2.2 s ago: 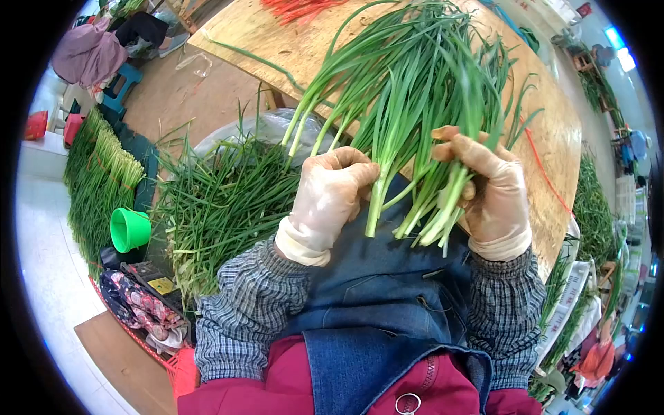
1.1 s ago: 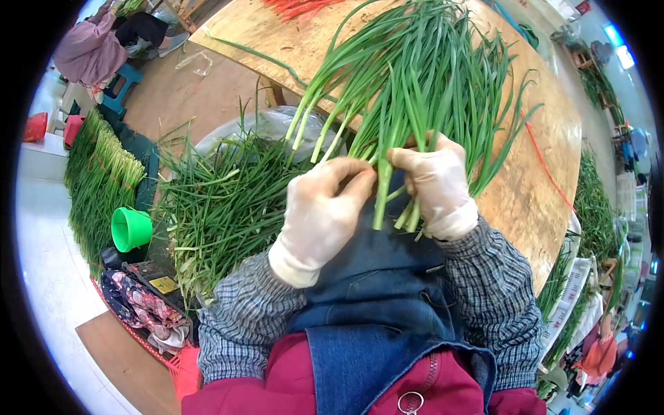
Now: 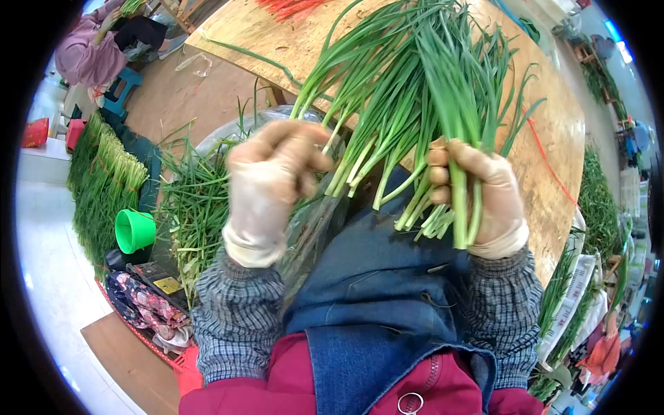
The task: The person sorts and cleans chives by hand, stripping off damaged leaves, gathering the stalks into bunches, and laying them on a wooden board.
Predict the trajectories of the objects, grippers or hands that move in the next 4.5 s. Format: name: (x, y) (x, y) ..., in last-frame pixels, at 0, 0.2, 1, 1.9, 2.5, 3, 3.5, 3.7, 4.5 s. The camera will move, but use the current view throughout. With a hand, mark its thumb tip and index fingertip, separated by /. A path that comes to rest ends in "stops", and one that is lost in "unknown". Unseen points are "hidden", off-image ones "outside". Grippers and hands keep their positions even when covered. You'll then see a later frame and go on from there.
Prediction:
bunch of cleaned chives: (441, 109) (436, 108) (438, 106) (442, 111) (438, 99) (455, 108) (460, 115) (452, 119) (478, 106)
left hand: (315, 131)/(327, 134) (318, 154)/(321, 154) (369, 170)/(356, 161) (375, 196)/(375, 183) (341, 160)/(328, 146) (325, 123)/(315, 135) (381, 182)/(379, 168) (395, 175)/(380, 166) (461, 220)/(451, 178)
right hand: (461, 140)/(442, 147) (543, 132)/(518, 120) (420, 143)/(415, 148) (447, 156)/(429, 150) (434, 159)/(431, 155) (482, 157)/(465, 153) (501, 173)/(488, 171) (505, 189)/(501, 184) (485, 184)/(449, 174)

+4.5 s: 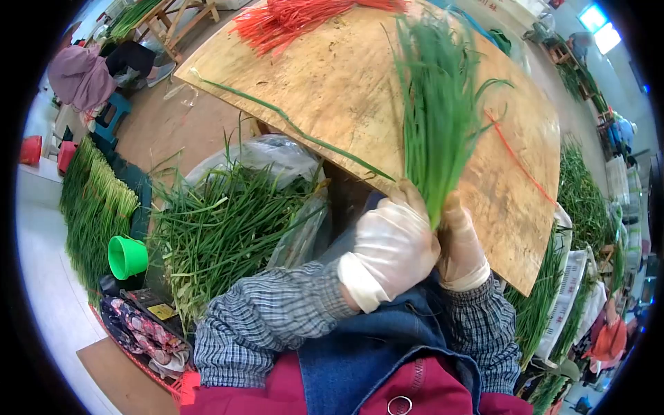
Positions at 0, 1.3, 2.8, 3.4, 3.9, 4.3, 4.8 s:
bunch of cleaned chives: (436, 124) (361, 149) (592, 87) (597, 153) (516, 166) (530, 186) (567, 196)
left hand: (428, 231)/(415, 194) (330, 209)/(338, 207) (587, 153)/(584, 47) (586, 210)/(589, 160) (536, 167)/(525, 165) (552, 188)/(539, 186) (597, 189)/(572, 182)
right hand: (445, 196)/(414, 190) (351, 238)/(331, 227) (607, 77)/(598, 48) (596, 162)/(588, 134) (533, 147)/(524, 144) (548, 169)/(540, 165) (585, 166)/(576, 158)

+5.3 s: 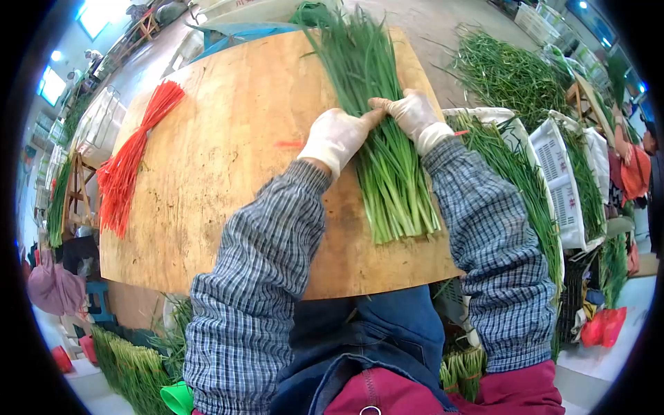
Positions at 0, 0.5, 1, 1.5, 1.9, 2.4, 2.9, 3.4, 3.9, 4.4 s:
bunch of chives with yellowed leaves: hidden hidden hidden hidden hidden hidden hidden (536, 226) (551, 222) (549, 228)
single chive leaf: hidden hidden (517, 232) (494, 236) (520, 231) hidden hidden hidden hidden hidden
left hand: (386, 113)/(354, 129) (346, 165)/(337, 162) (359, 254)/(370, 242) (430, 323)/(434, 320) (466, 305)/(465, 280) unknown
right hand: (371, 101)/(394, 99) (405, 104)/(414, 103) (568, 162)/(557, 152) (486, 248)/(485, 258) (509, 269)/(506, 271) unknown

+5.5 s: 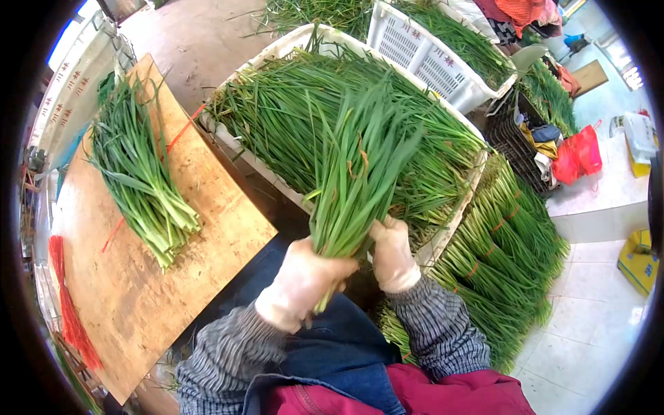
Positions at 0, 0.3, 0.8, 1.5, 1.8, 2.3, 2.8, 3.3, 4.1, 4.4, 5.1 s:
bunch of chives with yellowed leaves: (355, 182) (65, 245) (110, 349) (141, 372) (136, 377) (111, 371) (112, 368) (125, 342) (123, 345) stops
left hand: (354, 262)/(350, 254) (161, 409)/(109, 340) (163, 414)/(132, 406) outside/(168, 413) (152, 407)/(152, 394) (112, 388)/(115, 384) (113, 392)/(114, 386) outside (149, 405)/(139, 397) outside outside
right hand: (364, 214)/(351, 208) (132, 339)/(121, 312) (166, 414)/(172, 407) (156, 392)/(156, 386) (155, 394)/(155, 388) (112, 373)/(111, 370) (89, 351)/(89, 341) (117, 361)/(114, 354) (116, 368)/(114, 356) (116, 370)/(111, 358) (118, 355)/(108, 359)

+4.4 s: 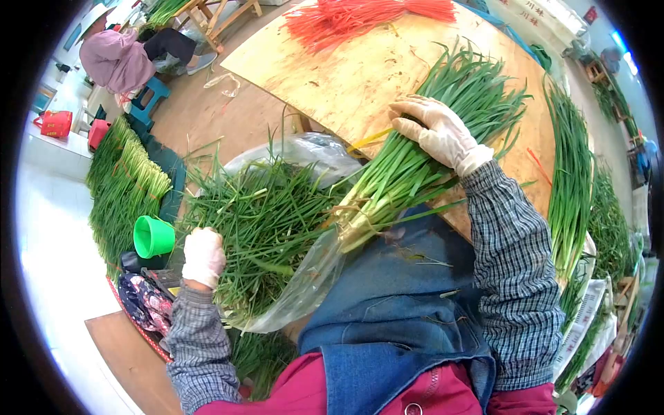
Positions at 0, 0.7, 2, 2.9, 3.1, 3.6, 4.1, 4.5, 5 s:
bunch of chives with yellowed leaves: (425, 145) (426, 151) (426, 153) (430, 148) (432, 149) (439, 145) (436, 147) stops
left hand: (228, 240)/(233, 229) (181, 163)/(184, 155) (254, 213)/(260, 211) (358, 275)/(375, 260) (240, 258)/(249, 246) (398, 223)/(402, 213) (213, 87)/(216, 74) (303, 268)/(304, 254) (391, 235)/(402, 234)
right hand: (397, 125)/(395, 107) (421, 137)/(401, 106) (420, 141)/(403, 126) (417, 135)/(401, 126) (417, 134)/(401, 126) (417, 133)/(402, 125) (415, 133)/(403, 124) stops

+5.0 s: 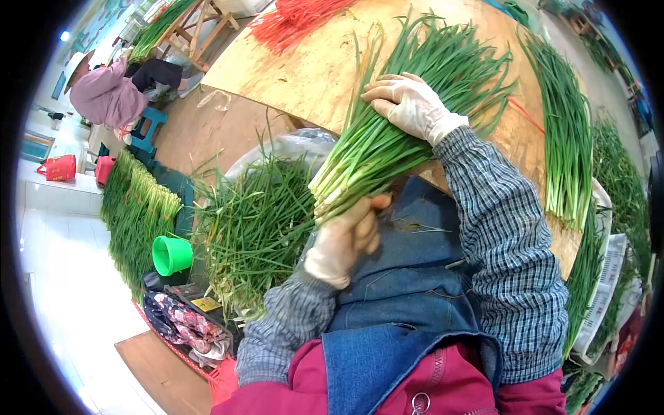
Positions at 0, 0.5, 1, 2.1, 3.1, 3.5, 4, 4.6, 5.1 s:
bunch of chives with yellowed leaves: (399, 116) (399, 117) (396, 120) (404, 115) outside outside hidden outside outside
left hand: (363, 207)/(376, 205) (232, 249)/(216, 236) (258, 236)/(267, 244) (297, 197)/(299, 197) outside outside unknown
right hand: (376, 103)/(368, 97) (375, 103)/(367, 97) (373, 104)/(366, 96) (490, 158)/(480, 156) outside unknown

